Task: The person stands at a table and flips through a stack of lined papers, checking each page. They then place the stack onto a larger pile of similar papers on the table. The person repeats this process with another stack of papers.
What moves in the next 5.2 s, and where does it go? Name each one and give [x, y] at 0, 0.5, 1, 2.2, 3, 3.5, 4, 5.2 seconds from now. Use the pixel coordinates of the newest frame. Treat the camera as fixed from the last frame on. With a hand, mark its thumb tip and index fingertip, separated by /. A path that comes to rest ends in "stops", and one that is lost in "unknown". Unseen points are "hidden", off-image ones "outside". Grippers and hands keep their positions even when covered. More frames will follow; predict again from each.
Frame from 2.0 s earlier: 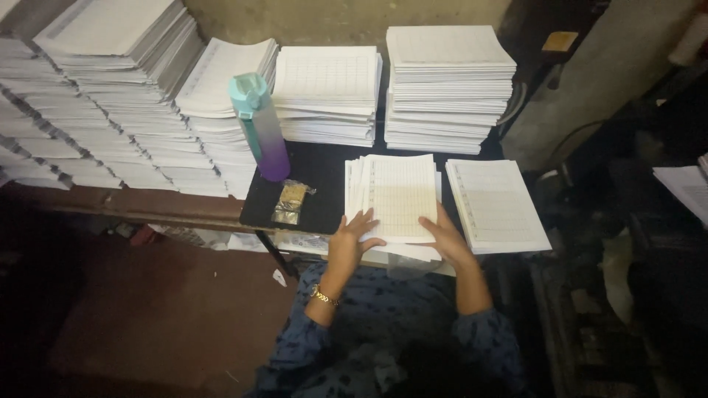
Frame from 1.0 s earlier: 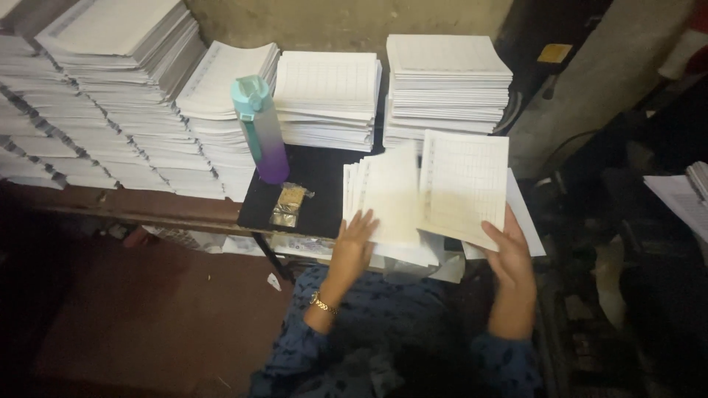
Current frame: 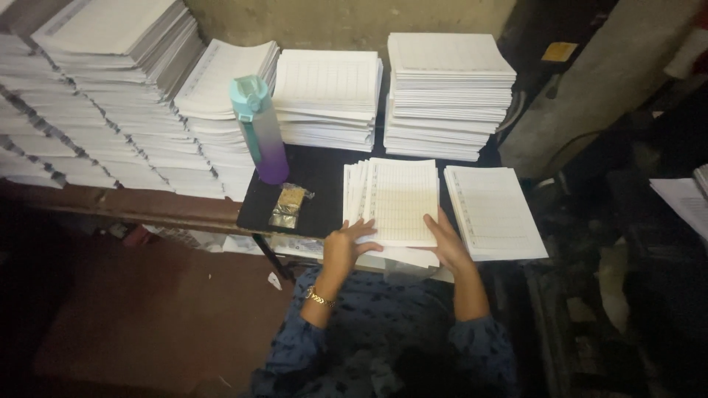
bundle of lined paper sheets: [403, 202] [403, 203] [404, 203] [426, 190] [403, 201] [484, 182] [404, 199] [407, 199]
left hand: [382, 249]/[378, 232] [376, 235]/[377, 232] [377, 236]/[375, 234] [389, 250]/[370, 212] [363, 231]/[359, 210] [355, 237]/[365, 223] [381, 239]/[376, 218] [368, 229]/[371, 219]
right hand: [424, 213]/[432, 202] [444, 207]/[429, 204] [448, 206]/[429, 205] [447, 221]/[465, 194] [424, 224]/[436, 203] [496, 225]/[522, 190] [415, 226]/[434, 197] [422, 227]/[438, 201]

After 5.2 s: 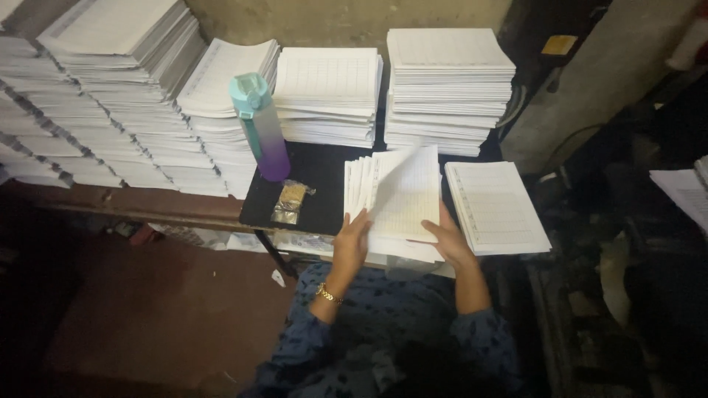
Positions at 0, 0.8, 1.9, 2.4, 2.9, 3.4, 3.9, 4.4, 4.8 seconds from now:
bundle of lined paper sheets: [406, 196] [406, 199] [409, 200] [410, 199] [437, 183] [402, 198] [404, 198] [479, 173] [408, 196]
left hand: [368, 227]/[370, 216] [384, 241]/[376, 213] [380, 232]/[381, 230] [365, 229]/[367, 217] [367, 243]/[380, 213] [386, 244]/[382, 227] [377, 234]/[376, 213] [378, 244]/[387, 223] [391, 246]/[379, 213]
right hand: [421, 223]/[437, 197] [423, 223]/[442, 197] [423, 225]/[439, 201] [425, 225]/[443, 200] [455, 218]/[475, 184] [419, 219]/[431, 195] [421, 228]/[436, 198] [489, 218]/[517, 178] [418, 224]/[438, 193]

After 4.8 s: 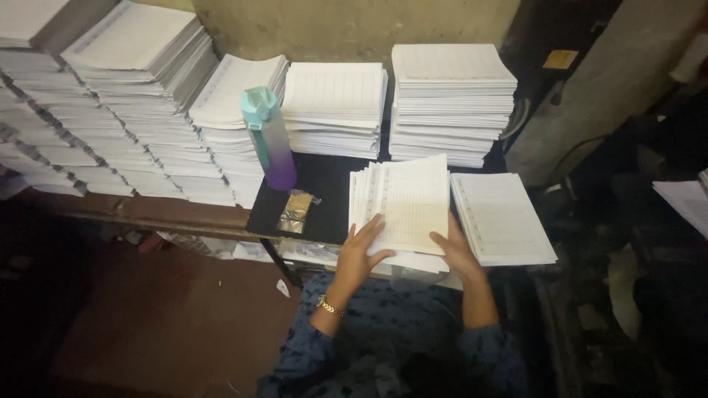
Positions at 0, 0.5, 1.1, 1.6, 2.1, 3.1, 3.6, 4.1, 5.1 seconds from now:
bundle of lined paper sheets: [415, 206] [413, 208] [415, 205] [463, 186] [413, 206] stops
left hand: [396, 255]/[386, 222] [392, 254]/[389, 237] [375, 240]/[377, 230] [374, 253]/[390, 224] [392, 250]/[387, 230] [393, 255]/[386, 233] [391, 251]/[385, 232] [373, 237]/[373, 231] [394, 247]/[375, 211]
right hand: [424, 234]/[444, 204] [435, 222]/[445, 207] [430, 234]/[446, 207] [479, 224]/[504, 192] [428, 233]/[445, 205] [425, 234]/[442, 206] [426, 235]/[443, 206] [434, 228]/[445, 210] [427, 233]/[446, 207]

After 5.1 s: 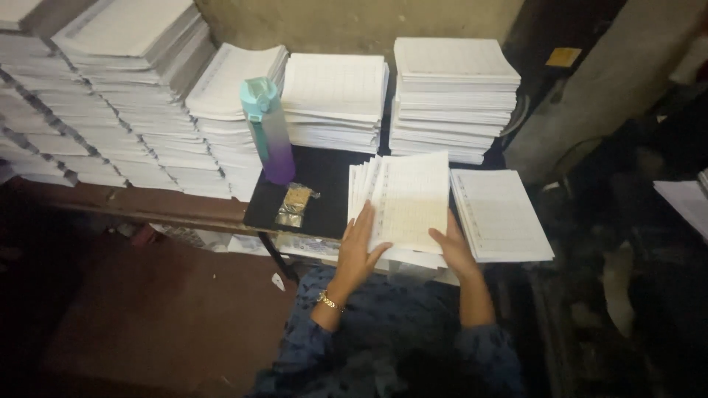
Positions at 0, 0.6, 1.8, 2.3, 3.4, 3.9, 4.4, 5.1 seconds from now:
bundle of lined paper sheets: [413, 202] [413, 205] [413, 203] [413, 203] [429, 198] [439, 188] [417, 202] [426, 199]
left hand: [392, 243]/[374, 207] [394, 246]/[388, 226] [382, 234]/[374, 231] [385, 235]/[377, 231] [365, 230]/[364, 226] [373, 235]/[378, 213] [394, 249]/[392, 235] [368, 235]/[371, 229]
right hand: [425, 229]/[445, 203] [441, 218]/[443, 206] [427, 234]/[445, 207] [427, 233]/[444, 206] [447, 230]/[466, 204] [454, 222]/[479, 198] [428, 229]/[443, 203] [438, 231]/[459, 207]

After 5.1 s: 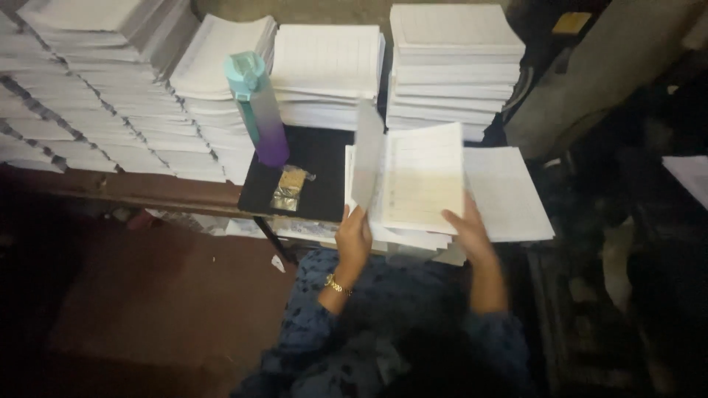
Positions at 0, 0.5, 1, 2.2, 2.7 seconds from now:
bundle of lined paper sheets: [423, 178] [417, 175] [411, 181] [462, 159] [408, 184]
left hand: [364, 216]/[367, 210] [369, 220]/[360, 188] [393, 233]/[387, 216] [381, 234]/[389, 211] [396, 239]/[387, 212]
right hand: [436, 210]/[457, 186] [434, 206]/[454, 177] [426, 211]/[443, 182] [464, 199]/[497, 171] [421, 214]/[439, 186]

